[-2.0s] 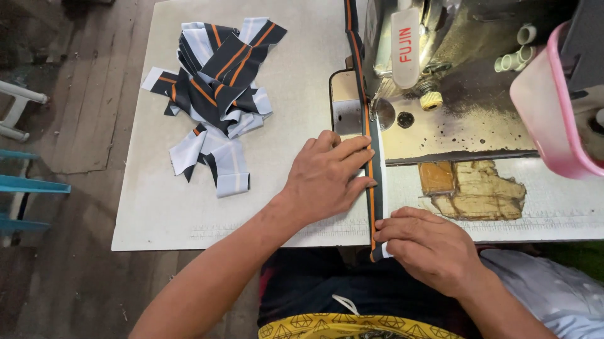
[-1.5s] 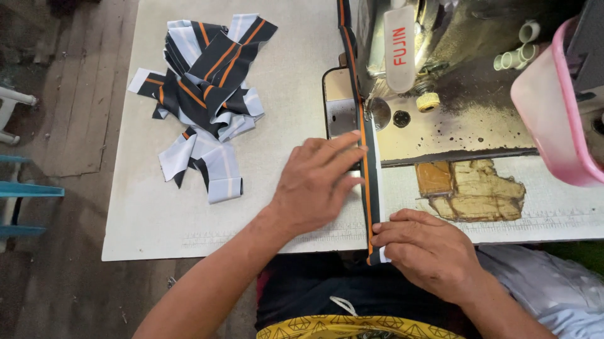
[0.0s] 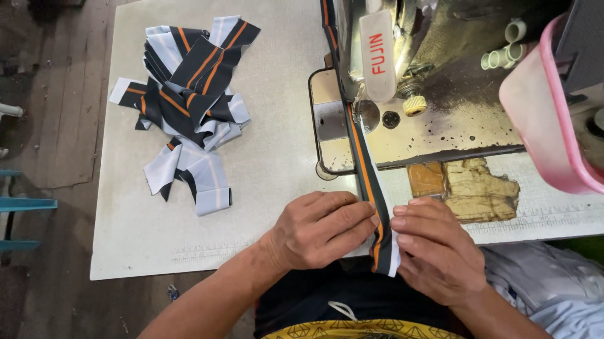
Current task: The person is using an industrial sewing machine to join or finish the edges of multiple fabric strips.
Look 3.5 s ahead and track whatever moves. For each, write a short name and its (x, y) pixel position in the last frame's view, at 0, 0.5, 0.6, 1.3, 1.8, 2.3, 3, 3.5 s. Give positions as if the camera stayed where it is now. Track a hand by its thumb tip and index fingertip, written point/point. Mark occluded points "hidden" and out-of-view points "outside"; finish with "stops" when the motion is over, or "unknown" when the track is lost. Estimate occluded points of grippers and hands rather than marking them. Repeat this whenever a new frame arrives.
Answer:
long black fabric strip with orange stripe: (363, 165) (360, 164) (360, 163) (360, 166) (358, 165) (358, 161) (357, 136) (358, 135)
left hand: (372, 221)/(373, 221) (366, 227)/(360, 230) (366, 226)/(354, 232) (355, 171)/(358, 166) (361, 176)/(357, 149) (364, 197)/(356, 156) (360, 149)/(353, 113) (356, 117)/(347, 89)
right hand: (385, 244)/(396, 237) (387, 263)/(375, 255) (385, 262)/(371, 256) (367, 270)/(369, 262) (376, 264)/(365, 261) (375, 262)/(363, 258) (373, 203)/(363, 209) (369, 165)/(358, 172)

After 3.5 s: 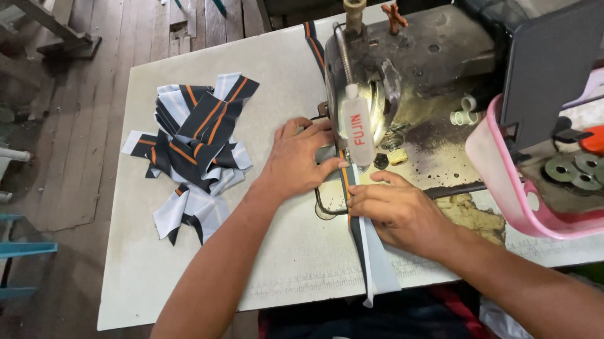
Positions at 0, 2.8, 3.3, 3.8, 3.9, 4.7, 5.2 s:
long black fabric strip with orange stripe: (348, 181) (365, 223) (367, 220) (359, 202) (357, 201) stops
left hand: (346, 163)/(336, 139) (383, 290)/(381, 282) (364, 280)/(369, 278) (337, 228)/(357, 224) (341, 206)/(346, 199) (341, 206)/(344, 201) (342, 204)/(349, 205)

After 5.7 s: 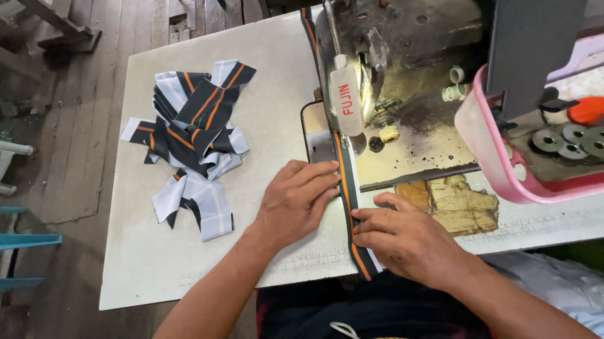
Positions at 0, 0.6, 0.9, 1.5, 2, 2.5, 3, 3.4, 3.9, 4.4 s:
long black fabric strip with orange stripe: (346, 177) (348, 175) (351, 171) (342, 162) (341, 172) (346, 177) (348, 195) (356, 213) stops
left hand: (335, 190)/(340, 178) (352, 199)/(345, 173) (349, 195)/(344, 171) (340, 159)/(334, 138) (327, 153)/(336, 151) (311, 162)/(336, 153) (319, 168)/(336, 158) (330, 214)/(344, 198) (359, 289)/(365, 279) (365, 296)/(371, 283)
right hand: (366, 241)/(357, 245) (363, 239)/(356, 243) (363, 232)/(357, 237) (353, 192)/(347, 195) (350, 185)/(343, 185) (387, 262)/(370, 244) (370, 301)/(371, 299) (378, 338)/outside (373, 331)/outside (389, 335)/outside

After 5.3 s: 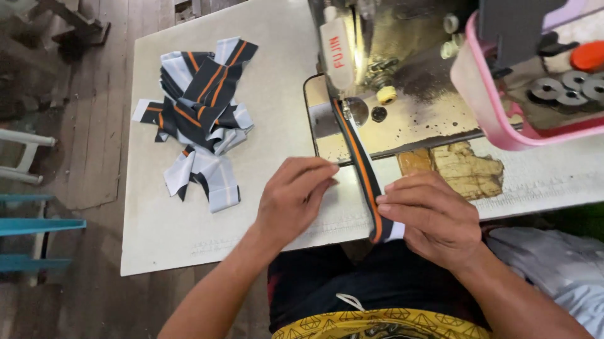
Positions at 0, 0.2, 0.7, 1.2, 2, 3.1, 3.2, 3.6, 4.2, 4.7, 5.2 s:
long black fabric strip with orange stripe: (361, 162) (354, 158) (348, 152) (350, 150) (346, 133) (346, 123) stops
left hand: (334, 179)/(339, 169) (349, 165)/(350, 158) (349, 179)/(351, 178) (353, 172)/(346, 146) (350, 150)/(341, 125) (327, 147)/(334, 131) (333, 149)/(338, 135) (336, 182)/(341, 175) (346, 194)/(348, 193) (358, 195)/(359, 195) (357, 187)/(356, 189)
right hand: (396, 217)/(381, 209) (387, 219)/(378, 212) (381, 234)/(364, 232) (372, 239)/(361, 235) (365, 206)/(355, 208) (387, 203)/(382, 186) (382, 205)/(378, 190) (377, 212)/(363, 199) (377, 208)/(368, 196) (372, 222)/(366, 201) (373, 225)/(368, 199)

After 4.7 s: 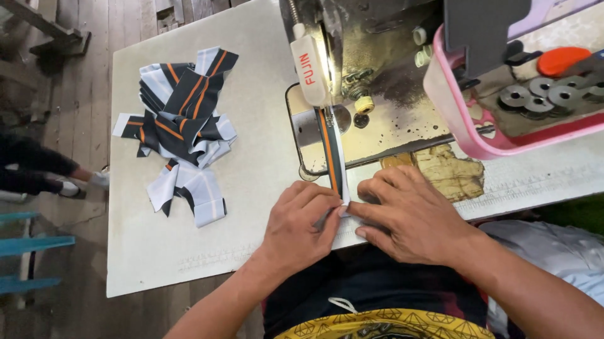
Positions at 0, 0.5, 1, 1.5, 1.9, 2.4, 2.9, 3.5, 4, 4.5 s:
long black fabric strip with orange stripe: (329, 137) (326, 138) (324, 137) (320, 130) (318, 114) (305, 85) (301, 83) (303, 80) (308, 80) (330, 145)
left hand: (341, 206)/(343, 206) (340, 199)/(339, 200) (319, 171)/(330, 164) (315, 177)/(325, 166) (305, 161)/(322, 150) (296, 136)/(322, 125) (297, 141)/(319, 129) (325, 146)/(324, 148) (324, 147)/(326, 143) (330, 152)/(331, 154)
right hand: (357, 232)/(350, 210) (358, 234)/(352, 209) (355, 238)/(351, 214) (351, 236)/(350, 215) (343, 221)/(341, 191) (337, 188)/(334, 164) (343, 179)/(332, 151) (351, 154)/(339, 144) (352, 151)/(340, 149) (347, 168)/(336, 160)

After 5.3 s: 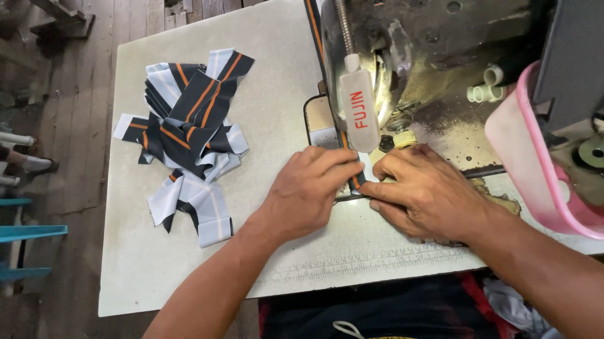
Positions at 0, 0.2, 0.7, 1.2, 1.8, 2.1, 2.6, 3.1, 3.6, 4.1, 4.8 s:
long black fabric strip with orange stripe: (344, 146) (347, 148) (339, 135) (337, 130) (333, 127) (329, 119) (326, 108) (321, 84) (318, 72) (329, 76) (291, 119)
left hand: (337, 175)/(357, 170) (334, 183)/(349, 181) (330, 187)/(346, 184) (336, 193)/(349, 190) (332, 193)/(347, 191) (324, 184)/(347, 176) (335, 198)/(345, 191) (330, 179)/(342, 170) (319, 156)/(340, 147) (323, 56)/(339, 45) (310, 187)/(321, 193)
right hand: (371, 200)/(365, 191) (371, 200)/(364, 191) (370, 204)/(357, 193) (370, 206)/(361, 193) (370, 208)/(358, 193) (368, 210)/(354, 192) (368, 209)/(355, 192) (368, 191)/(357, 168) (370, 186)/(360, 149) (374, 171)/(366, 149) (375, 171)/(367, 147)

